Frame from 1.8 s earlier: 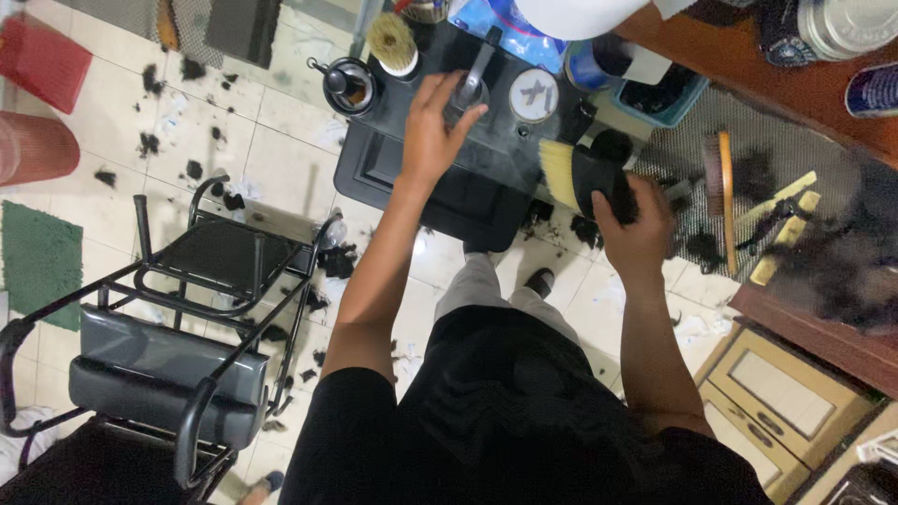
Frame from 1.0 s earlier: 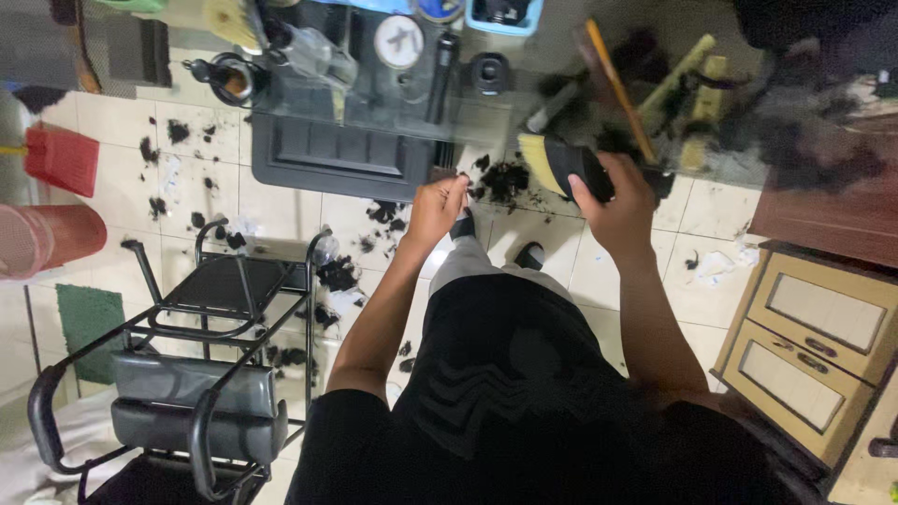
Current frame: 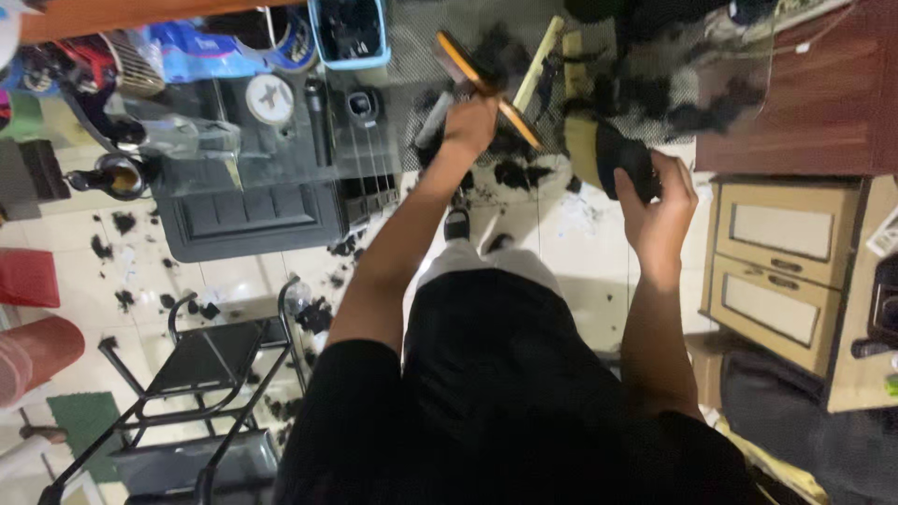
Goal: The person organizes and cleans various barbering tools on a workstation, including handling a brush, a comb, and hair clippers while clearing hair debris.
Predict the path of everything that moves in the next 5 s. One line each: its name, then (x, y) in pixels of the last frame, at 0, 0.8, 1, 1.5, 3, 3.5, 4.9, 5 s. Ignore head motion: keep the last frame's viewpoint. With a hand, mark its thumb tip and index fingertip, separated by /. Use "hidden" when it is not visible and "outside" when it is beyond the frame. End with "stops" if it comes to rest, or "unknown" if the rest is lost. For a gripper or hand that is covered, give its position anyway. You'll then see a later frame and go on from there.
black neck duster with yellow bristles: (609, 157) (612, 98) (589, 88) (466, 95) (371, 147) (319, 221) (607, 198) (618, 196)
orange-handled hair brush: (485, 88) (431, 89) (413, 123) (347, 177) (280, 227) (253, 222) (235, 227) (235, 227)
left hand: (493, 107)/(493, 97) (407, 89)/(407, 82) (381, 131)/(383, 122) (340, 185)/(340, 175) (274, 228)/(272, 217) (237, 215)/(237, 217) (464, 200)/(447, 209) (466, 186)/(458, 187)
right hand: (621, 173)/(645, 156) (629, 113)/(653, 85) (609, 99)/(629, 70) (466, 120)/(477, 94) (378, 156)/(387, 130) (332, 230)/(334, 203) (611, 217)/(636, 196) (625, 212)/(651, 192)

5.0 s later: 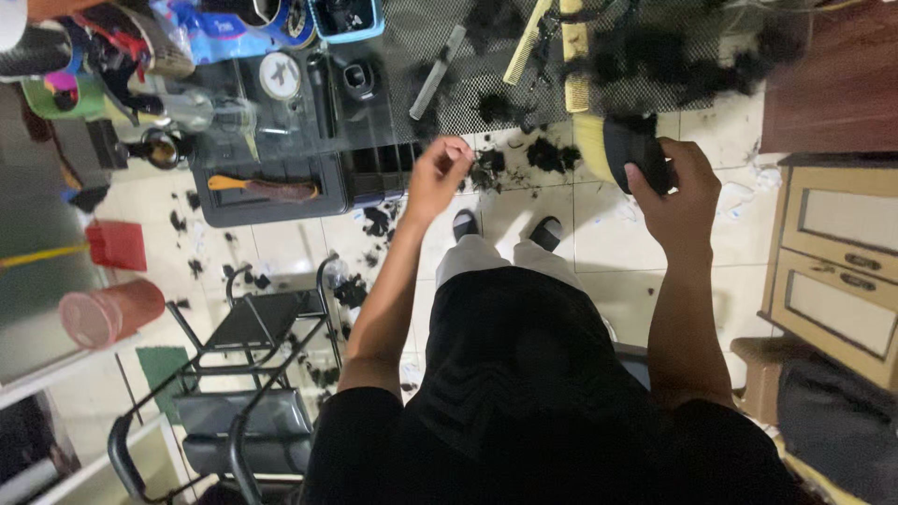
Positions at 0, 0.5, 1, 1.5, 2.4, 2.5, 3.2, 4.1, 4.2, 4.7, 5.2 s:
black neck duster with yellow bristles: (619, 150) (602, 134) (581, 114) (447, 130) (445, 66) (427, 85) (413, 100) (456, 35) (447, 49) (451, 81) (445, 57)
gray comb: (438, 72) (449, 85) (458, 90) (433, 97) (435, 122) (436, 119) (441, 135) (439, 98) (433, 98) (436, 117) (443, 113)
left hand: (469, 156)/(462, 157) (433, 120)/(420, 115) (442, 119)/(432, 107) (444, 150)/(438, 130) (434, 158)/(436, 142) (433, 157)/(436, 140) (436, 155)/(439, 136) (437, 144)/(435, 126) (432, 143)/(433, 127) (432, 140)/(448, 126) (437, 153)/(442, 127)
right hand: (628, 166)/(654, 142) (615, 149)/(638, 120) (593, 135)/(613, 107) (469, 133)/(480, 101) (456, 67)/(467, 32) (441, 90)/(455, 56) (429, 103)/(441, 69) (473, 38)/(481, 3) (473, 53)/(474, 14) (471, 93)/(478, 60) (447, 70)/(452, 33)

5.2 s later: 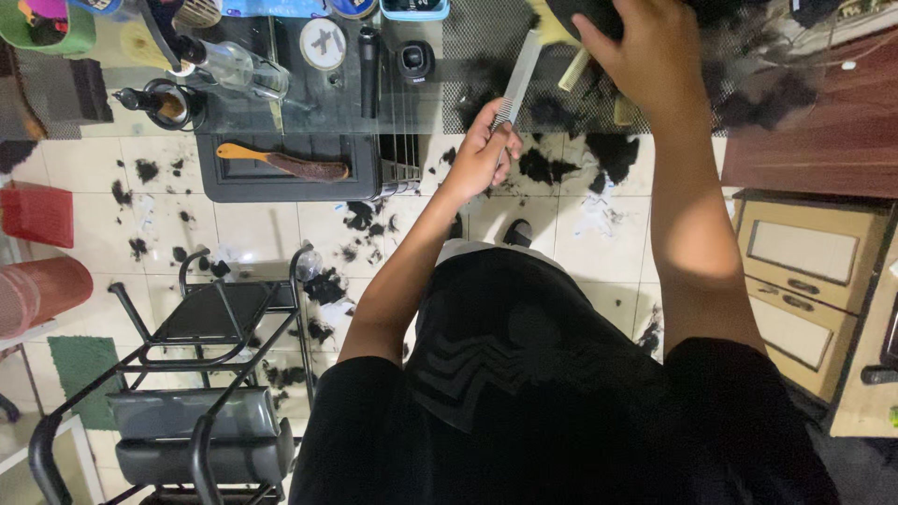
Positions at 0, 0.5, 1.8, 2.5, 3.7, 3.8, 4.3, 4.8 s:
black neck duster with yellow bristles: (575, 17) (594, 11) outside (535, 83) (553, 94) (567, 71) (574, 78) (591, 64)
gray comb: (518, 84) (519, 84) (518, 80) (513, 101) (482, 101) (484, 111) (484, 114) (499, 113)
left hand: (507, 125)/(514, 99) (507, 132)/(514, 103) (505, 125)/(512, 98) (507, 126)/(514, 95) (502, 109)/(508, 106) (502, 108)/(512, 107) (485, 98)/(500, 110) (467, 120)/(511, 90)
right hand: (574, 32)/outside (588, 42)/outside (596, 13)/outside (564, 86)/(582, 46) (567, 106)/(582, 62) (574, 88)/(592, 48) (587, 91)/(610, 46) (607, 77)/(632, 34)

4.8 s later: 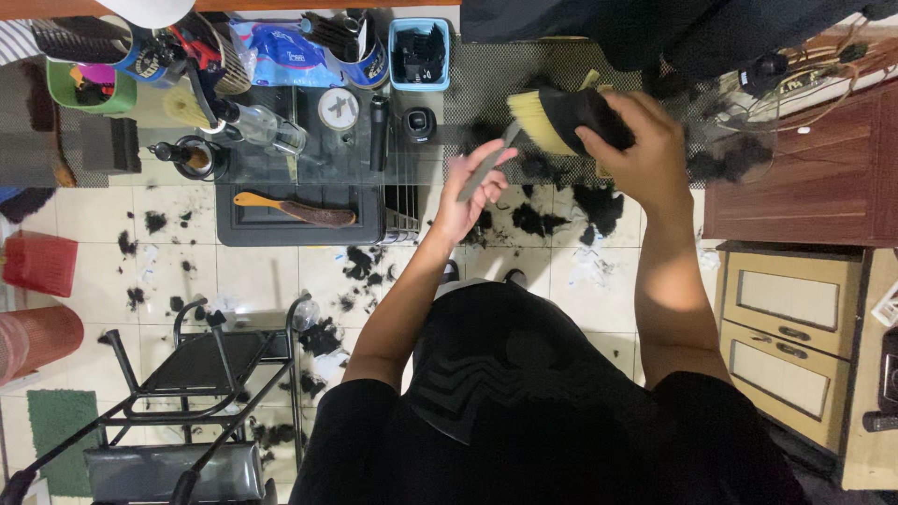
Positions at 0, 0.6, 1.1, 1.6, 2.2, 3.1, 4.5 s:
black neck duster with yellow bristles: (565, 121) (506, 152) (528, 151) (552, 138) (547, 137) (513, 164) (509, 145)
left hand: (460, 167)/(498, 143) (496, 168)/(495, 168) (495, 170)/(494, 172) (493, 163)/(492, 166) (489, 160)/(491, 162) (453, 141)/(489, 117) (457, 143)/(490, 128)
right hand: (579, 131)/(598, 97) (519, 162)/(529, 125) (542, 152)/(553, 115) (558, 154)/(566, 123) (559, 152)/(571, 117) (529, 171)/(531, 137) (521, 151)/(533, 116)

